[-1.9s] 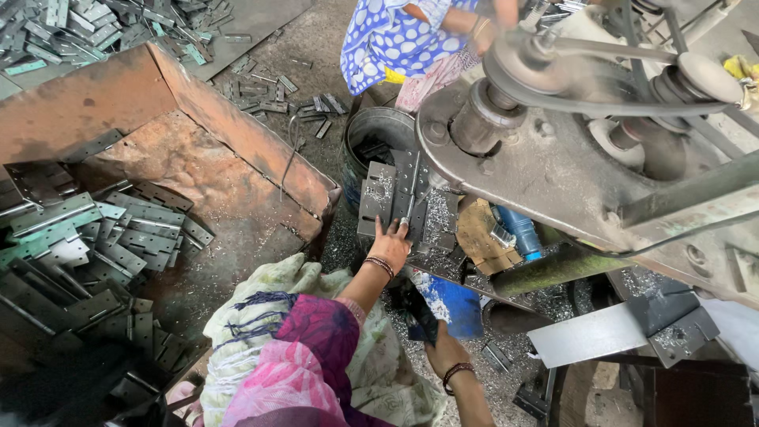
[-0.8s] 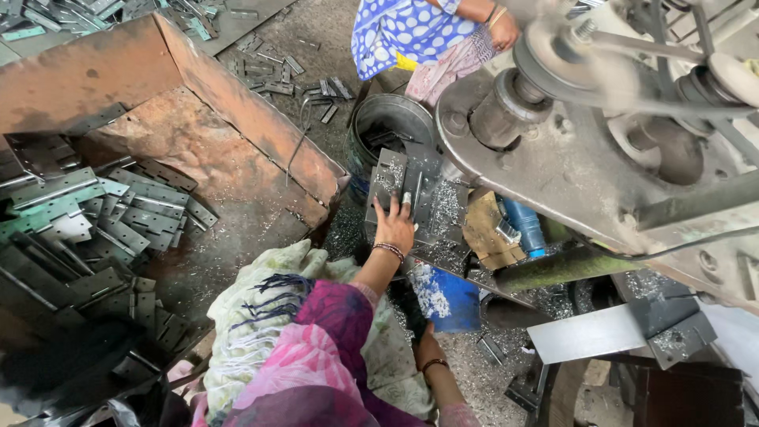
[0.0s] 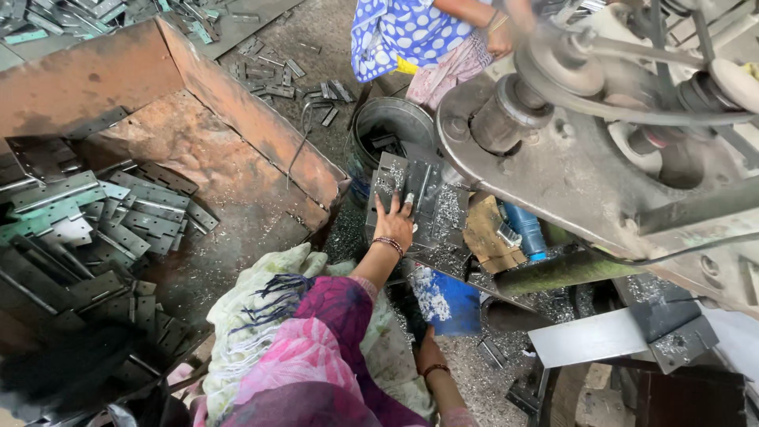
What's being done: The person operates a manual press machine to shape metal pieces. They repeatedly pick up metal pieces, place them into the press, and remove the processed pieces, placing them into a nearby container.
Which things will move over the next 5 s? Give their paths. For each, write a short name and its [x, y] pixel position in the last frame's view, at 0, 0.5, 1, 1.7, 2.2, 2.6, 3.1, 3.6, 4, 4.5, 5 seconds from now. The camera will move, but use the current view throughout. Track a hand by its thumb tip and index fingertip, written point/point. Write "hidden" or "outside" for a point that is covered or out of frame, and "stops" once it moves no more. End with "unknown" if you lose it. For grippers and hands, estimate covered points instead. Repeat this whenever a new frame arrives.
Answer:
steel hinge: [422, 189] [422, 181] [423, 182] [412, 226] [446, 240] [419, 232] [415, 211] [414, 205] [413, 205] [417, 195] [418, 187]
left hand: [412, 225]/[406, 217] [411, 212]/[408, 204] [407, 212]/[407, 203] [398, 260]/[397, 248] [410, 239]/[408, 234] [395, 224]/[392, 214] [403, 246]/[399, 238] [406, 240]/[400, 233] [404, 237]/[399, 232] [408, 240]/[402, 234] [405, 230]/[400, 224]
right hand: [411, 345]/[428, 329] [424, 348]/[439, 331] [414, 348]/[431, 325] [424, 341]/[439, 322] [454, 270]/[460, 258] [434, 259]/[438, 248] [422, 329]/[438, 302] [413, 341]/[430, 315] [414, 357]/[430, 331] [426, 345]/[439, 325] [414, 346]/[432, 323]

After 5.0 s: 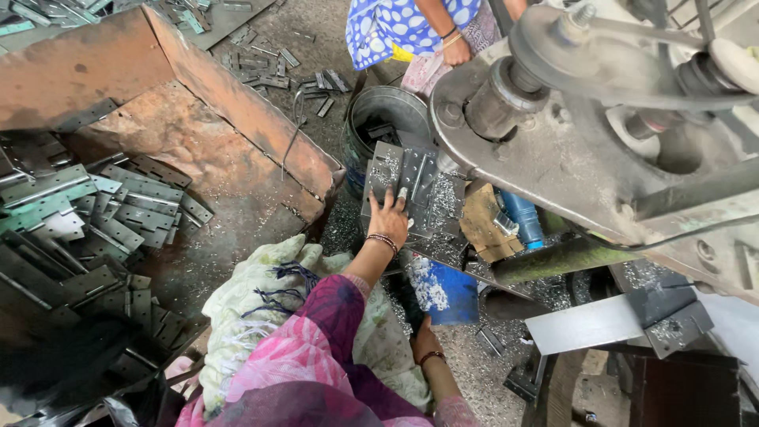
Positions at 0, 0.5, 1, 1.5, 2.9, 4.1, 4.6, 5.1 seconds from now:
black press lever handle: [409, 304] [410, 308] [424, 303] [439, 301] [435, 301] [427, 303] [410, 308] [412, 314]
steel hinge: hidden hidden hidden [174, 261] [242, 223] [415, 210] [413, 204] [416, 193]
left hand: [405, 222]/[401, 216] [410, 206]/[405, 198] [376, 201]/[372, 188] [199, 272]/[190, 263] [238, 237]/[244, 222] [408, 233]/[405, 228] [407, 234]/[403, 227] [411, 221]/[405, 213]
right hand: [415, 337]/[433, 314] [418, 341]/[434, 316] [426, 332]/[442, 310] [439, 329]/[458, 309] [437, 333]/[453, 314] [430, 332]/[444, 316] [412, 342]/[427, 322] [418, 339]/[435, 317]

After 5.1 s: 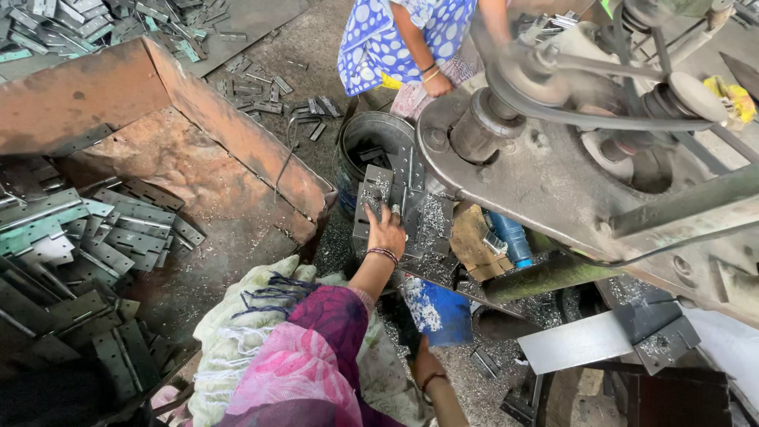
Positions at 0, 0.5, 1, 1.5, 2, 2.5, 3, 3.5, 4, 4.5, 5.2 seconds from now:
black press lever handle: [403, 327] [410, 313] [403, 325] [404, 326] [413, 318] [410, 314] [413, 324] [413, 324] [408, 314] [400, 321] [404, 323]
steel hinge: [404, 206] [404, 201] [410, 197] [412, 187] [409, 190] [401, 237] [420, 249] [394, 237] [399, 219] [401, 216] [404, 205]
left hand: [400, 234]/[394, 226] [398, 241]/[393, 235] [401, 236]/[396, 229] [400, 222]/[398, 216] [397, 228]/[394, 219] [386, 267]/[383, 258] [386, 251]/[386, 246] [380, 240]/[376, 231] [394, 249]/[389, 241] [396, 246]/[391, 239] [396, 239]/[391, 233]
right hand: [410, 352]/[426, 330] [420, 347]/[433, 329] [408, 356]/[425, 336] [408, 352]/[425, 332] [420, 353]/[432, 336] [416, 346]/[429, 327] [429, 286]/[437, 277] [409, 264]/[414, 254] [414, 341]/[429, 316] [405, 351]/[422, 330] [408, 348]/[425, 333]

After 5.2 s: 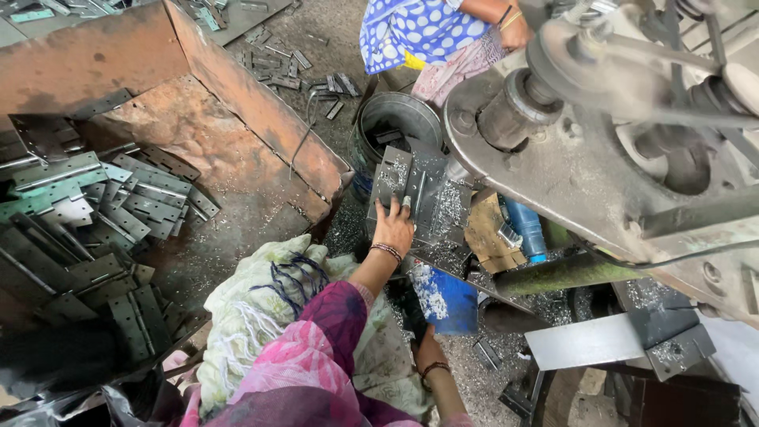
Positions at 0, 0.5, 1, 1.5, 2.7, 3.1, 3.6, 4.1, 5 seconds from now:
black press lever handle: [410, 313] [412, 315] [413, 312] [408, 308] [441, 297] [443, 296] [437, 298] [428, 300] [425, 300]
steel hinge: [420, 195] [427, 186] [420, 177] [411, 185] [431, 163] stops
steel hinge: hidden hidden hidden hidden [157, 286] [167, 277] [247, 207] [431, 221] [420, 213]
left hand: [409, 229]/[404, 222] [414, 221]/[411, 214] [406, 214]/[401, 207] [389, 217]/[389, 208] [194, 297]/[169, 293] [194, 291]/[183, 284] [253, 220]/[245, 214] [413, 235]/[424, 230] [415, 250]/[414, 243]
right hand: [413, 337]/[431, 324] [407, 340]/[428, 321] [418, 343]/[432, 329] [411, 347]/[425, 323] [440, 321]/[460, 306] [444, 325]/[460, 316] [438, 323]/[456, 309] [432, 330]/[447, 316] [428, 329]/[444, 320]

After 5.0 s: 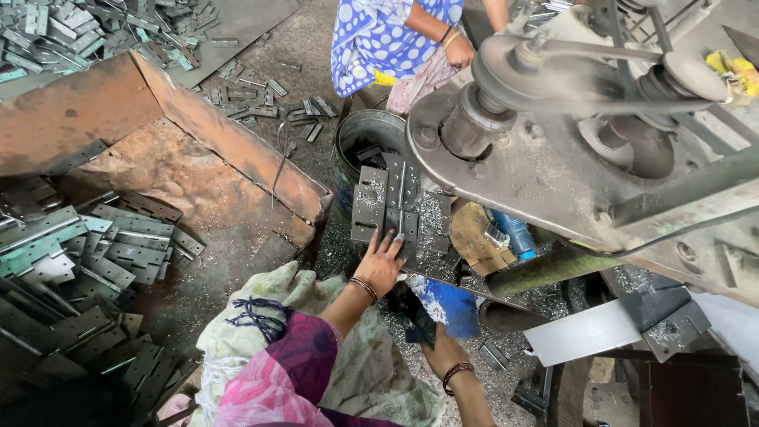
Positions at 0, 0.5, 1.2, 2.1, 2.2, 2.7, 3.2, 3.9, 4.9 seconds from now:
black press lever handle: [416, 316] [419, 315] [417, 320] [405, 328] [408, 331] [421, 313] [428, 317] stops
steel hinge: [401, 230] [402, 225] [405, 224] [398, 217] [403, 220] [400, 229] [427, 248] [426, 253] [400, 235]
left hand: [400, 267]/[399, 260] [396, 261]/[401, 253] [402, 259]/[401, 247] [400, 255]/[399, 245] [403, 257]/[399, 248] [400, 272]/[398, 267] [403, 257]/[406, 250] [402, 253]/[404, 247] [388, 269]/[385, 266]
right hand: [423, 344]/[438, 332] [425, 344]/[441, 333] [423, 349]/[440, 334] [410, 355]/[428, 338] [411, 355]/[431, 332] [424, 332]/[442, 324] [430, 265]/[446, 242] [429, 255]/[441, 250] [428, 290]/[437, 270]

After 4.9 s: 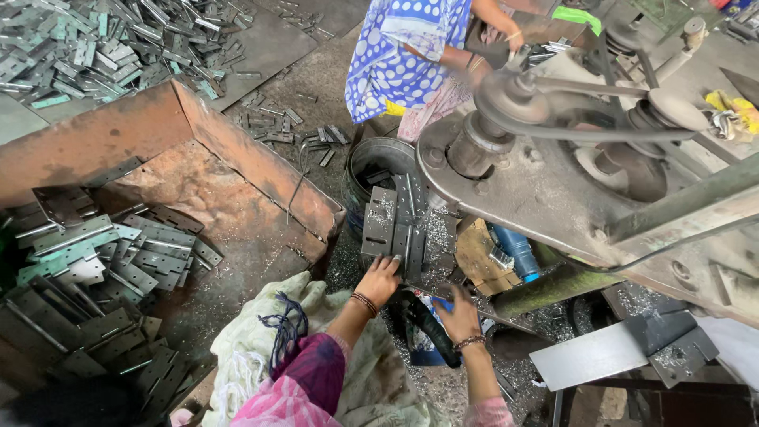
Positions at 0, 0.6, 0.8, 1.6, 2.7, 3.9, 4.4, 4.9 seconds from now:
black press lever handle: [432, 330] [421, 331] [411, 345] [411, 339] [412, 342] [428, 325] [431, 331] [431, 331]
steel hinge: [408, 249] [407, 229] [407, 229] [410, 218] [412, 202] [410, 244] [430, 252] [410, 247]
left hand: [396, 281]/[393, 279] [402, 258]/[396, 254] [399, 260]/[394, 255] [403, 243]/[399, 240] [404, 228]/[402, 223] [393, 278]/[392, 271] [397, 257]/[402, 248] [387, 261]/[384, 251]
right hand: [435, 303]/[444, 285] [425, 360]/[438, 344] [411, 370]/[429, 353] [419, 370]/[433, 356] [417, 371]/[432, 356] [433, 348]/[446, 342] [453, 275]/[459, 268] [418, 279]/[411, 261]

